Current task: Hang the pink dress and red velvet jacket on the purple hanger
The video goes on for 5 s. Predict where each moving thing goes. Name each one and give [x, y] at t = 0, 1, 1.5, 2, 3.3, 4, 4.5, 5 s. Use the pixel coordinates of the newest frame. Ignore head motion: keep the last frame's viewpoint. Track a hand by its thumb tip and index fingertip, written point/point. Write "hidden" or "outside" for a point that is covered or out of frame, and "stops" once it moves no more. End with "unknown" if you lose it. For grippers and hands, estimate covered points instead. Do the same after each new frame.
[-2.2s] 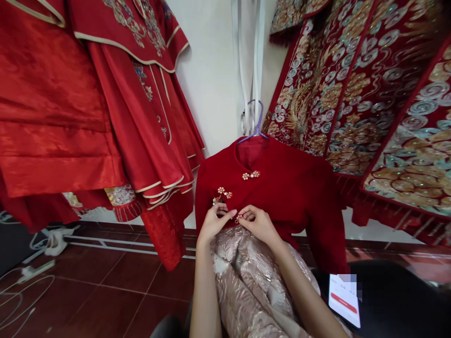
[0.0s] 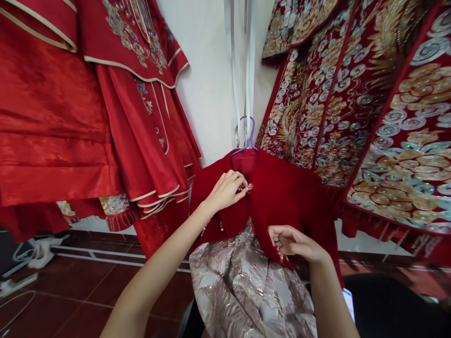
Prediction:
red velvet jacket: [268, 205] [273, 211] [260, 179] [281, 201] [202, 224] stops
pink brocade dress: [250, 282] [250, 282] [250, 282] [250, 282] [249, 265] [250, 275] [254, 267] [251, 268]
left hand: [248, 189]/[248, 188] [206, 183]/[207, 161] [195, 171]/[197, 168] [202, 210]/[205, 200] [203, 187]/[204, 189] [210, 173]/[213, 174] unknown
right hand: [280, 253]/[276, 247] [255, 183]/[268, 156] [320, 172]/[315, 167] [310, 216]/[300, 206] [319, 212]/[317, 209] unknown

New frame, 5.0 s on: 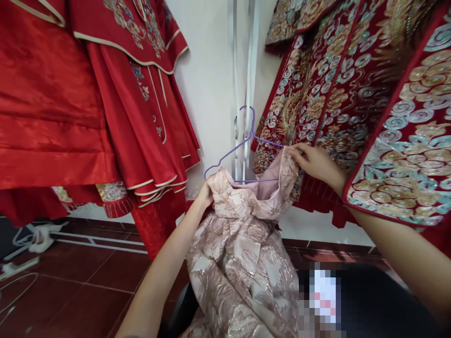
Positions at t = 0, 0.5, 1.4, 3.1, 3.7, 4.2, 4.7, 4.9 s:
red velvet jacket: [192, 207] [192, 207] [192, 207] [195, 211] [196, 196] [259, 167] stops
right hand: [290, 153]/[286, 151] [292, 156]/[289, 155] [292, 156]/[288, 156] [279, 188]/[277, 190] [305, 177]/[308, 181] unknown

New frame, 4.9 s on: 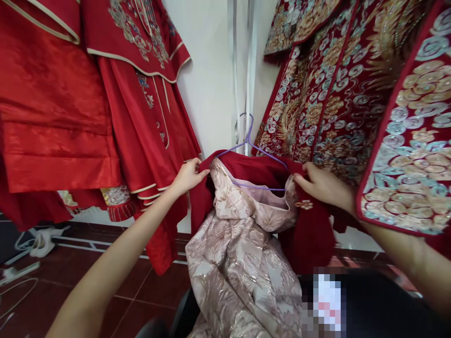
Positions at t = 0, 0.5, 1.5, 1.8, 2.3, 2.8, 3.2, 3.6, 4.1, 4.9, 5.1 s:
red velvet jacket: [261, 174] [271, 204] [267, 194] [263, 204] [259, 200] [259, 201] [258, 203] [258, 204] [258, 203] stops
left hand: [210, 170]/[205, 169] [227, 184]/[229, 179] [212, 181]/[209, 183] [211, 182]/[210, 179] [240, 185]/[239, 180] [238, 182]/[237, 179] [238, 183]/[237, 180] [237, 183]/[239, 179] [242, 184]/[239, 183] [243, 186]/[243, 186] [245, 187]/[246, 186]
right hand: [294, 176]/[299, 175] [255, 180]/[262, 180] [220, 206]/[224, 212] [250, 183]/[267, 164] [252, 183]/[256, 175] [247, 182]/[250, 180] [245, 180]/[247, 180] [246, 180]/[248, 179] [247, 181]/[242, 178] [245, 183]/[248, 175] [246, 180]/[250, 176]

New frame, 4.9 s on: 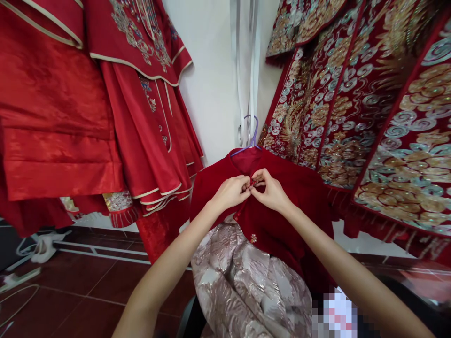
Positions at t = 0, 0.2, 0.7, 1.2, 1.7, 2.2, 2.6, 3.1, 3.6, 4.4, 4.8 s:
red velvet jacket: [264, 207] [265, 204] [262, 200] stops
left hand: [249, 189]/[249, 190] [251, 190]/[251, 189] [235, 203]/[240, 201] [229, 201]/[246, 201] [232, 205]/[239, 209] [243, 211]/[242, 209] [235, 209]/[215, 191] [224, 208]/[216, 202] [222, 207]/[218, 200] stops
right hand: [251, 187]/[253, 178] [252, 183]/[255, 179] [242, 219]/[250, 203] [267, 213]/[274, 210] [249, 202]/[246, 204] [243, 214]/[245, 210] [244, 218]/[244, 212] [239, 215]/[236, 207] [228, 204]/[223, 199] stops

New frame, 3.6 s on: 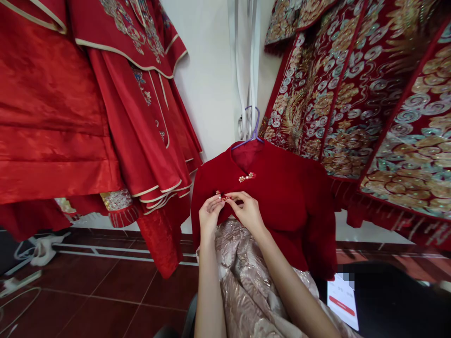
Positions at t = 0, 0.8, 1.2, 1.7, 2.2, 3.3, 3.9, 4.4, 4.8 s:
left hand: [225, 204]/[220, 197] [223, 202]/[222, 197] [222, 204]/[223, 200] [220, 225]/[216, 217] [235, 231]/[225, 220] [242, 241]/[242, 236] [237, 231]/[229, 222] [232, 233]/[228, 225] [230, 217]/[227, 221]
right hand: [231, 200]/[226, 195] [229, 199]/[225, 196] [231, 200]/[229, 195] [251, 229]/[248, 225] [246, 236]/[245, 231] [237, 223]/[240, 222] [239, 221]/[240, 219] [237, 226]/[231, 223] [237, 222]/[230, 216]

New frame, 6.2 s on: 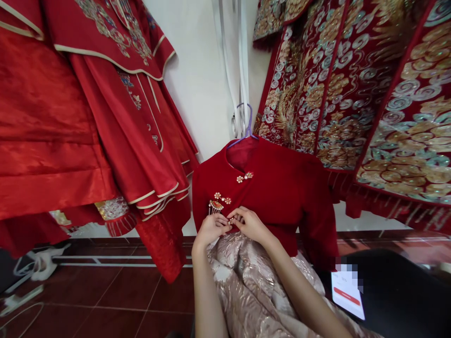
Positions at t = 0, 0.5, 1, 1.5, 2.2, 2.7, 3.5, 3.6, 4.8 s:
left hand: [234, 228]/[229, 223] [232, 228]/[230, 224] [233, 226]/[230, 224] [216, 217]/[217, 217] [234, 225]/[230, 223] [234, 224]/[229, 222] [222, 199]/[223, 198] stops
right hand: [234, 221]/[228, 219] [235, 222]/[229, 221] [235, 221]/[229, 223] [249, 209]/[244, 208] [239, 219]/[233, 217] [237, 222]/[233, 219] [240, 234]/[241, 229] stops

